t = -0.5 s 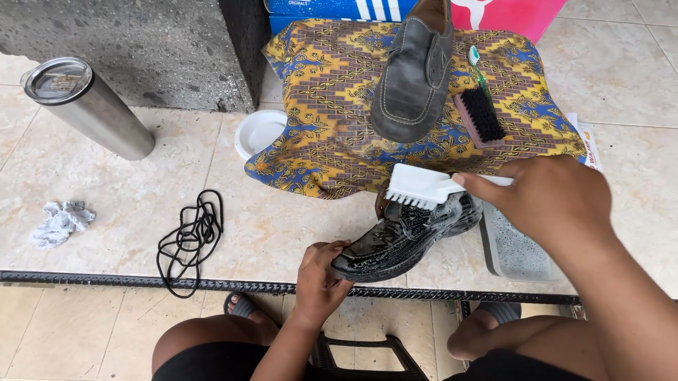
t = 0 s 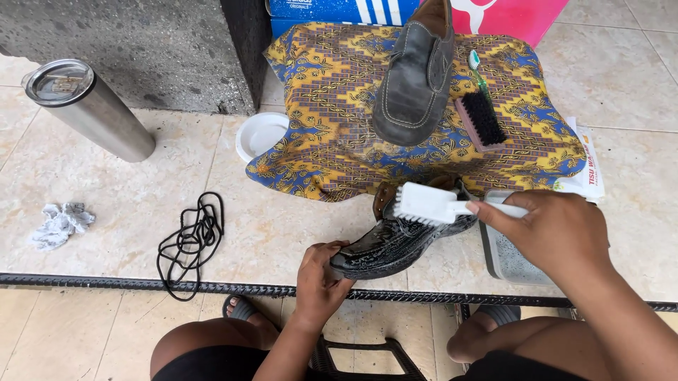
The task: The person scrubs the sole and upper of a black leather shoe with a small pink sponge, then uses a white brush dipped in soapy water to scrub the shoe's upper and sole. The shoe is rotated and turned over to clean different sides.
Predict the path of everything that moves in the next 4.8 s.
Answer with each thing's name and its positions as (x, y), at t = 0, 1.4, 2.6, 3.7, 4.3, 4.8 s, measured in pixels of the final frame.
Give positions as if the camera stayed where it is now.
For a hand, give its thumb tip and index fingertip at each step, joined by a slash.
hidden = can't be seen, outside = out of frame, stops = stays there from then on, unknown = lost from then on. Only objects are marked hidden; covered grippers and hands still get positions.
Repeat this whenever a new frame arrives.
soapy black leather shoe: (403, 235) (388, 222) (387, 217) (387, 228) (385, 226) (397, 228)
white scrub brush: (445, 206) (439, 220) (461, 205) (418, 233) (465, 213) (425, 222)
left hand: (356, 273)/(341, 249) (349, 264)/(319, 242) (348, 255)/(314, 221) (352, 263)/(325, 236) (354, 268)/(328, 239) (364, 273)/(338, 242)
right hand: (474, 207)/(505, 219) (471, 223)/(496, 232) (494, 207)/(521, 247) (453, 263)/(468, 274) (503, 236)/(519, 246) (466, 240)/(483, 245)

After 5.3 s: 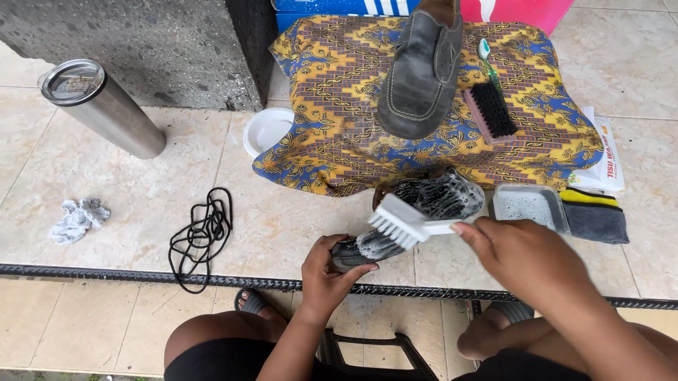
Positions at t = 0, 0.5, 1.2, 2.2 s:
white scrub brush: (417, 224) (405, 230) (457, 213) (410, 237)
right hand: (459, 231)/(482, 249) (446, 233)/(469, 257) (499, 225)/(499, 220) (446, 242)/(456, 239)

